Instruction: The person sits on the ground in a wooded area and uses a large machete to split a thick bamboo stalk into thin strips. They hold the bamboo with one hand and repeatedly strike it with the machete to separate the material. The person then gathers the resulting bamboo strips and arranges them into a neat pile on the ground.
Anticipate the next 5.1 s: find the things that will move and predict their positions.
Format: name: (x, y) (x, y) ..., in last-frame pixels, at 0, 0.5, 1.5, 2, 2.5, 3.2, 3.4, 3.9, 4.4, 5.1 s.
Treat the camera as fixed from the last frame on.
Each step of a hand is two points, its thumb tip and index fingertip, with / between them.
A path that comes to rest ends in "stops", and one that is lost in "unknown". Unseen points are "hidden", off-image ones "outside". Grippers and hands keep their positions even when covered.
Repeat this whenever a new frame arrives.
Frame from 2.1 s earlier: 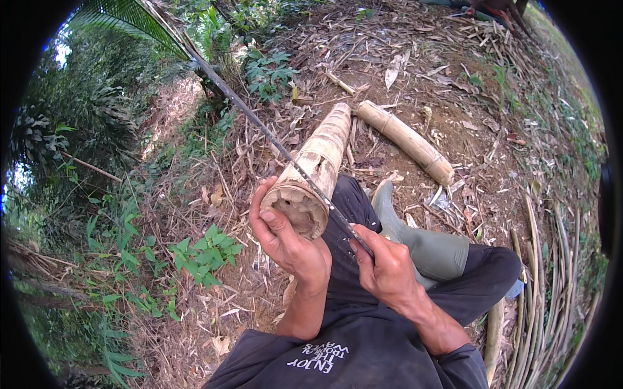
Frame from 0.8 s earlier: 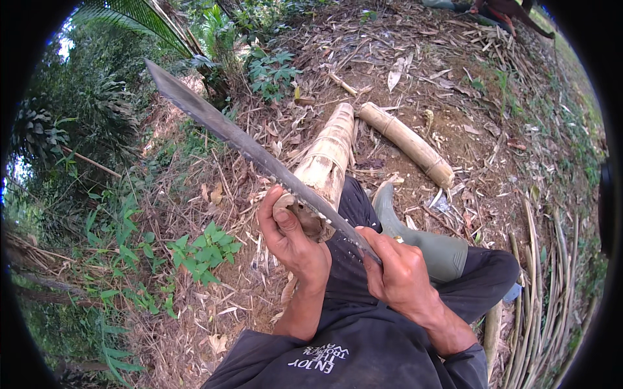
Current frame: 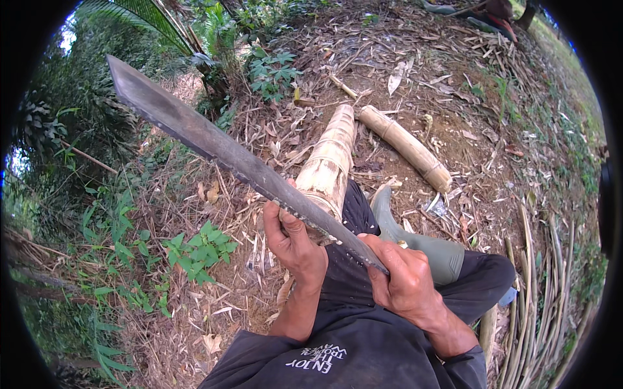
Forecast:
machete with wooden handle: (261, 177) (284, 177) (295, 165) (267, 174) (297, 175) (275, 176) (323, 170) (283, 186) (313, 132) (315, 127)
left hand: (285, 212)/(291, 189) (285, 208)/(282, 189) (301, 212)/(295, 195) (300, 209)/(295, 195) (304, 209)/(289, 192) (315, 210)/(299, 198) (315, 211)/(296, 196) (321, 211)/(302, 197) (333, 212)/(311, 198) (271, 201)/(281, 175)
right hand: (367, 265)/(365, 234) (368, 256)/(365, 228) (374, 249)/(371, 226) (373, 257)/(371, 231) (385, 243)/(380, 226) (381, 249)/(376, 232) (389, 237)/(387, 215) (382, 255)/(378, 227) (350, 238)/(361, 197) (367, 229)/(369, 208)

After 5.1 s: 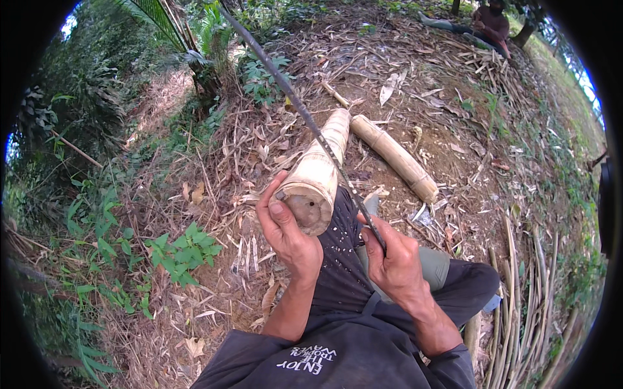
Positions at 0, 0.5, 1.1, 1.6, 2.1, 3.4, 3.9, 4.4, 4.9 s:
machete with wooden handle: (316, 134) (316, 163) (314, 137) (311, 149) (333, 168) (327, 145) (306, 146) (337, 111) (328, 121)
thick peeled bamboo stalk: (319, 165) (329, 165) (332, 165) (330, 163) (325, 165) (325, 165) (326, 164) (328, 159) (322, 155)
left hand: (270, 205)/(279, 179) (292, 197)/(292, 174) (298, 199)/(300, 180) (301, 197)/(300, 177) (305, 196)/(304, 177) (315, 197)/(306, 180) (322, 194)/(313, 180) (328, 184)/(313, 165) (288, 179)/(293, 164)
right hand: (362, 236)/(365, 215) (376, 243)/(374, 220) (377, 243)/(376, 225) (378, 239)/(378, 222) (387, 231)/(383, 217) (387, 230)/(386, 216) (384, 231)/(383, 216) (344, 214)/(356, 181) (366, 220)/(367, 201)

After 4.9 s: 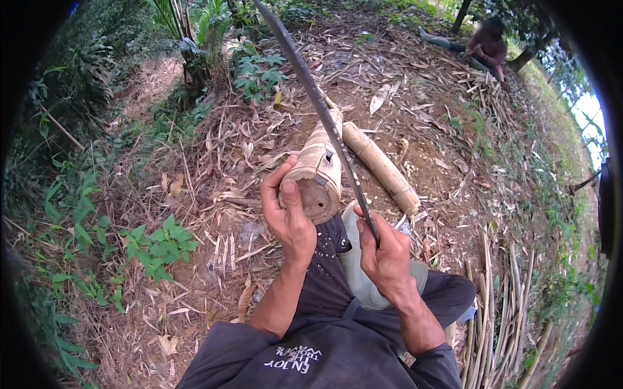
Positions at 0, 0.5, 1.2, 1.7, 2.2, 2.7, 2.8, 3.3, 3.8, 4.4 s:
machete with wooden handle: (329, 126) (333, 155) (322, 156) (335, 157) (302, 141) (308, 135) (307, 160) (306, 148) (342, 121) (334, 124)
thick peeled bamboo stalk: (320, 160) (321, 160) (323, 155) (317, 158) (315, 157) (314, 155) (317, 156) (315, 156) (315, 155) (304, 152)
left hand: (284, 181)/(288, 166) (288, 179)/(291, 163) (293, 176)/(293, 162) (292, 179)/(293, 163) (296, 180)/(294, 168) (300, 181)/(294, 169) (302, 182)/(297, 171) (303, 185)/(296, 174) (298, 175)/(295, 164) (252, 174)/(271, 157)
right hand: (357, 228)/(359, 210) (367, 230)/(367, 215) (369, 234)/(369, 217) (375, 229)/(374, 215) (368, 231)/(368, 214) (373, 229)/(371, 213) (376, 226)/(373, 210) (374, 224)/(371, 206) (354, 200)/(358, 193) (304, 198)/(315, 173)

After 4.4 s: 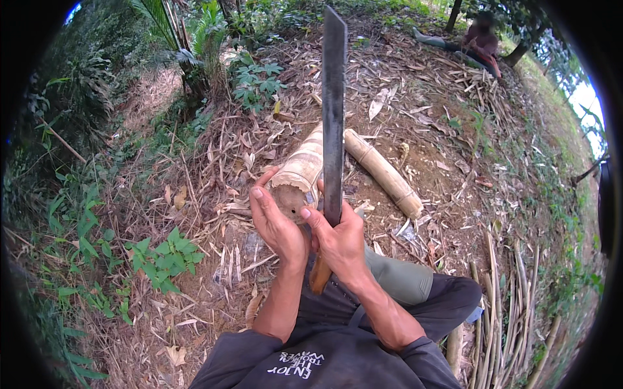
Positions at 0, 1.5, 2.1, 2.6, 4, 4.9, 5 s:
machete with wooden handle: (333, 136) (320, 159) (310, 152) (290, 147) (291, 168) (285, 163) (313, 166)
thick peeled bamboo stalk: (305, 165) (323, 162) (315, 165) (311, 165) (309, 163) stops
left hand: (254, 189)/(273, 171) (285, 188)/(297, 173) (280, 193)/(294, 181) (280, 190)/(292, 182) (279, 189)/(289, 188) (279, 182)/(291, 185) (275, 182)/(290, 184)
right hand: (306, 210)/(317, 185) (373, 222)/(370, 213) (364, 233)/(364, 220) (360, 233)/(359, 222) (363, 229)/(360, 215) (366, 225)/(365, 211) (375, 216)/(374, 205)

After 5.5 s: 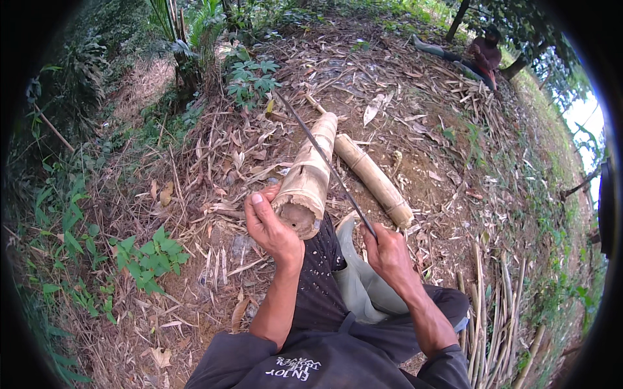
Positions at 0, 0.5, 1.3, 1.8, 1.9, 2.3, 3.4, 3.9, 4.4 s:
machete with wooden handle: (331, 167) (321, 165) (387, 156) (434, 204) (431, 211) (447, 246) (437, 283) stops
thick peeled bamboo stalk: (311, 167) (322, 163) (339, 165) (364, 179) (359, 186) (364, 184) (287, 175) (289, 154) (271, 164)
left hand: (254, 195)/(272, 192) (250, 194)/(271, 180) (282, 189)/(303, 173) (332, 168)/(341, 174) (331, 155)/(350, 158) (342, 156)/(354, 158) (240, 166)/(248, 162) (240, 179)/(261, 176) (220, 196)/(240, 182)
right hand: (362, 235)/(363, 227) (353, 244)/(355, 237) (361, 239)/(363, 229) (404, 237)/(404, 230) (404, 247)/(406, 240) (431, 262)/(423, 268) (434, 291)/(428, 283) stops

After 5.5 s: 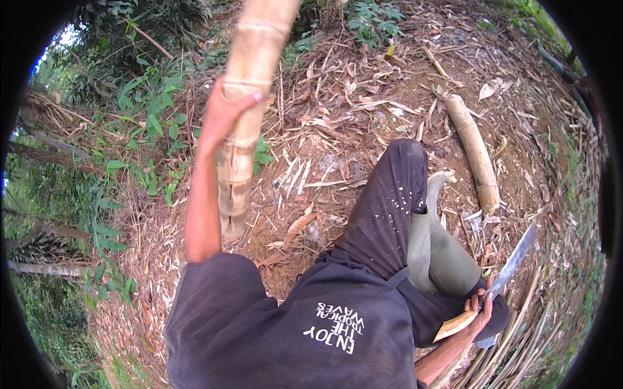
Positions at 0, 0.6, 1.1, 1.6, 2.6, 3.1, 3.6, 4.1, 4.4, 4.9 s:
machete with wooden handle: (501, 282) (495, 273) (497, 294) (436, 352) (395, 356) stops
thick peeled bamboo stalk: (243, 112) (290, 184) (315, 169) hidden hidden hidden hidden hidden hidden hidden
long thin bamboo strip: (502, 355) (502, 355) (502, 355) (502, 355) (502, 355) (502, 355) (478, 374) outside outside outside
left hand: (262, 96)/(241, 79) (287, 207)/(265, 191) (337, 124)/(332, 117) outside/(436, 387) (494, 304)/(486, 287) (496, 203)/(492, 199) (408, 104)/(404, 98) (461, 131)/(459, 135) (459, 162)/(456, 162) (456, 168)/(450, 167)
right hand: (491, 293)/(491, 280) (487, 293)/(483, 281) (487, 312)/(488, 295) (409, 365)/(425, 364) outside (423, 386)/(429, 388) (467, 383)/(468, 381) outside outside outside

